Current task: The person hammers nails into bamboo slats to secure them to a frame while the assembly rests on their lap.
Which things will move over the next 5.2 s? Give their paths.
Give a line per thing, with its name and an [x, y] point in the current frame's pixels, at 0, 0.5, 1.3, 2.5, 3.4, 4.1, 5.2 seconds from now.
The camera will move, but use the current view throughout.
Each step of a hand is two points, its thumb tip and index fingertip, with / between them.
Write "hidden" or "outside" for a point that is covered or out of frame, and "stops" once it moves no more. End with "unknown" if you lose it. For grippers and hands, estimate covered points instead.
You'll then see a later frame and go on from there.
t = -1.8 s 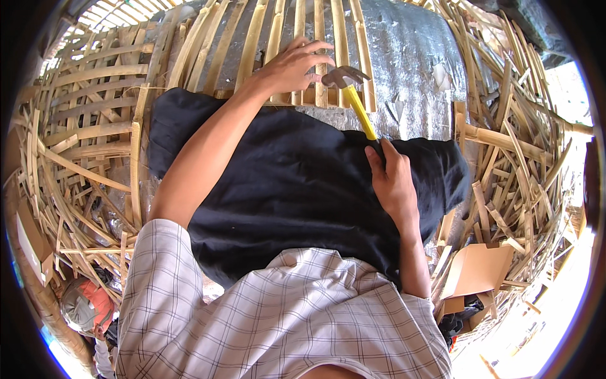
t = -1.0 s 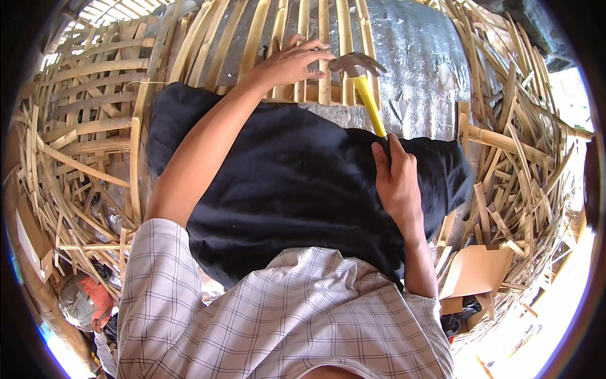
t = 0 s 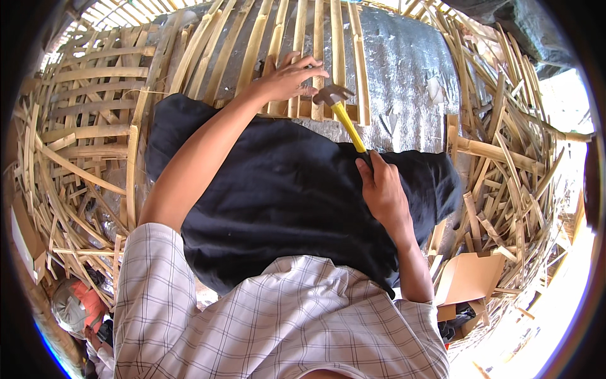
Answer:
claw hammer with yellow handle: [347, 124] [374, 118] [358, 113] [353, 125] [386, 120] [388, 113] [368, 116]
right hand: [361, 164]/[373, 152] [364, 163]/[377, 150] [369, 158]/[377, 154] [366, 162]/[379, 152] [371, 163]/[384, 151] [372, 158]/[378, 151] [375, 158]/[384, 151]

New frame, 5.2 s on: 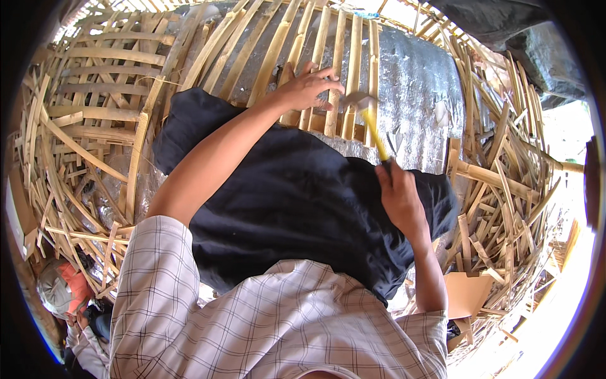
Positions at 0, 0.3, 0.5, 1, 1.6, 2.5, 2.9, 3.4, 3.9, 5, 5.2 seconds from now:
claw hammer with yellow handle: [373, 131] [389, 134] [363, 133] [394, 132] [360, 144] [391, 136] [377, 138] [359, 139] [394, 132] [376, 138] [352, 151]
right hand: [377, 172]/[385, 166] [372, 174]/[384, 165] [372, 175]/[381, 172] [374, 177]/[388, 165] [371, 179]/[382, 169] [371, 178]/[384, 168] [371, 178]/[386, 168] [374, 175]/[384, 174] [379, 174]/[391, 164] [376, 178]/[385, 182] [367, 180]/[376, 184]

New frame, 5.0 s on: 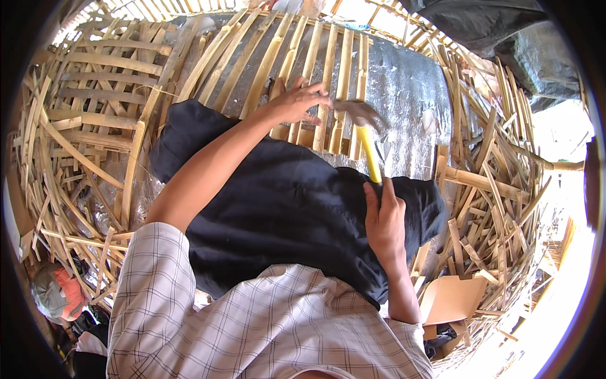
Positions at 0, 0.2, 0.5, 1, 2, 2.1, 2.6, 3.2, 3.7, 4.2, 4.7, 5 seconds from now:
claw hammer with yellow handle: [369, 149] [345, 161] [380, 161] [349, 165] [381, 156] [369, 163] [353, 166] [374, 159] [375, 169] [349, 169] [363, 155] [352, 165]
left hand: [317, 124]/[330, 106] [321, 125]/[332, 108] [323, 124]/[334, 109] [330, 115]/[335, 109] [325, 122]/[336, 111] stops
right hand: [368, 187]/[377, 191] [360, 189]/[369, 193] [363, 189]/[372, 190] [360, 196]/[370, 195] [366, 192]/[374, 191] [357, 195]/[367, 190] [358, 202]/[371, 193] [362, 192]/[371, 192] [358, 202]/[370, 193] [355, 204]/[367, 191] [365, 194]/[377, 191] [358, 202]/[371, 191]

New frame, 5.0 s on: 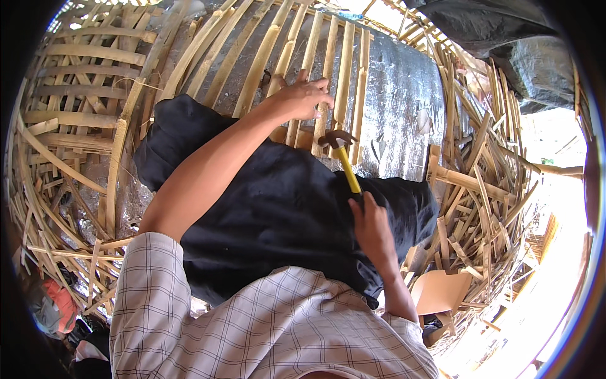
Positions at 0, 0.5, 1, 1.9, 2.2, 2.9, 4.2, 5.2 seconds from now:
claw hammer with yellow handle: [347, 166] [356, 152] [365, 166] [339, 166] [346, 169] [359, 131] [362, 95] [363, 100]
left hand: [314, 118]/[327, 109] [312, 117]/[326, 109] [314, 118]/[327, 108] [312, 115]/[326, 107] [314, 116]/[326, 107] [310, 113]/[324, 106] [287, 70]/[277, 51] [270, 80]/[254, 45]
right hand: [353, 204]/[365, 193] [358, 196]/[371, 186] [351, 197]/[362, 193] [346, 203]/[356, 190] [347, 206]/[359, 197] [364, 166]/[368, 168] [347, 111]/[349, 129] [345, 111]/[345, 121]

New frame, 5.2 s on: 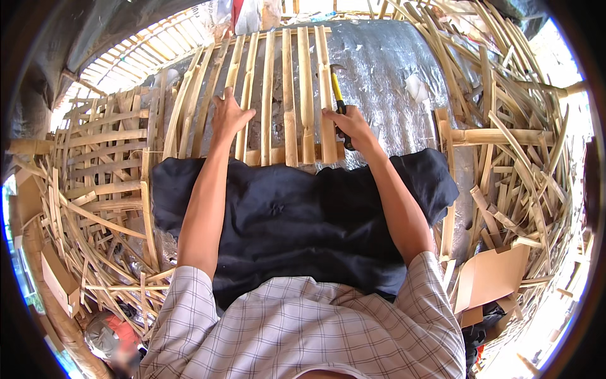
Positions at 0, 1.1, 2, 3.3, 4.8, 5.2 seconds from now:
claw hammer with yellow handle: [338, 95] [325, 102] stops
bamboo slat frame: [250, 95] [232, 96] [229, 99] [235, 88] [247, 90] [240, 89]
left hand: [250, 112]/[226, 88] [230, 107]/[212, 83] [274, 156]/[273, 126] [269, 165]/[277, 124] [429, 137]/[436, 136] [431, 134]/[440, 132]
right hand: [324, 112]/[331, 122] [307, 115]/[313, 121] [305, 119]/[315, 123] [297, 121]/[306, 128] [301, 111]/[300, 120] [302, 111]/[304, 119]

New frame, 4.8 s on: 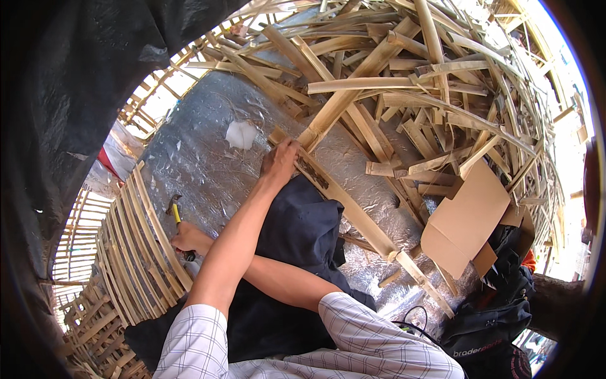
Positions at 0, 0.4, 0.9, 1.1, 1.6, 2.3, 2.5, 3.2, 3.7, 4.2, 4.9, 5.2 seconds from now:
claw hammer with yellow handle: [177, 218] [182, 218] [186, 218] [182, 223] [179, 227] [175, 225] [175, 224] [176, 233] [176, 234] [174, 227] [174, 226] [180, 225]
bamboo slat frame: [138, 248] [135, 250] [133, 252] [133, 252] [133, 252] [133, 252] [133, 252] [133, 252] [133, 252] [133, 252] [134, 253] [135, 264]
small bunch of nails: [304, 161] [304, 161] [299, 152] [291, 155] [290, 156] [283, 154] [279, 158] [288, 166] [279, 167] [203, 201] [131, 276] [134, 291]
left hand: [291, 158]/[297, 150] [293, 152]/[299, 143] [295, 151]/[294, 151] [289, 155]/[288, 153] [287, 155]/[285, 153] [287, 151]/[288, 146] [281, 163]/[281, 156] [288, 169]/[289, 163] [279, 172]/[278, 167] [204, 207]/[203, 206] [132, 271]/[134, 268] [137, 287]/[134, 285]
right hand: [173, 242]/[179, 247] [174, 239]/[182, 242] [177, 239]/[185, 240] [176, 243]/[183, 241] [174, 245]/[181, 246] [170, 247]/[177, 246] [172, 250]/[180, 249] [174, 260]/[178, 256] [176, 259]/[181, 255] [171, 268]/[172, 262] [175, 255]/[184, 250] [180, 253]/[196, 244]

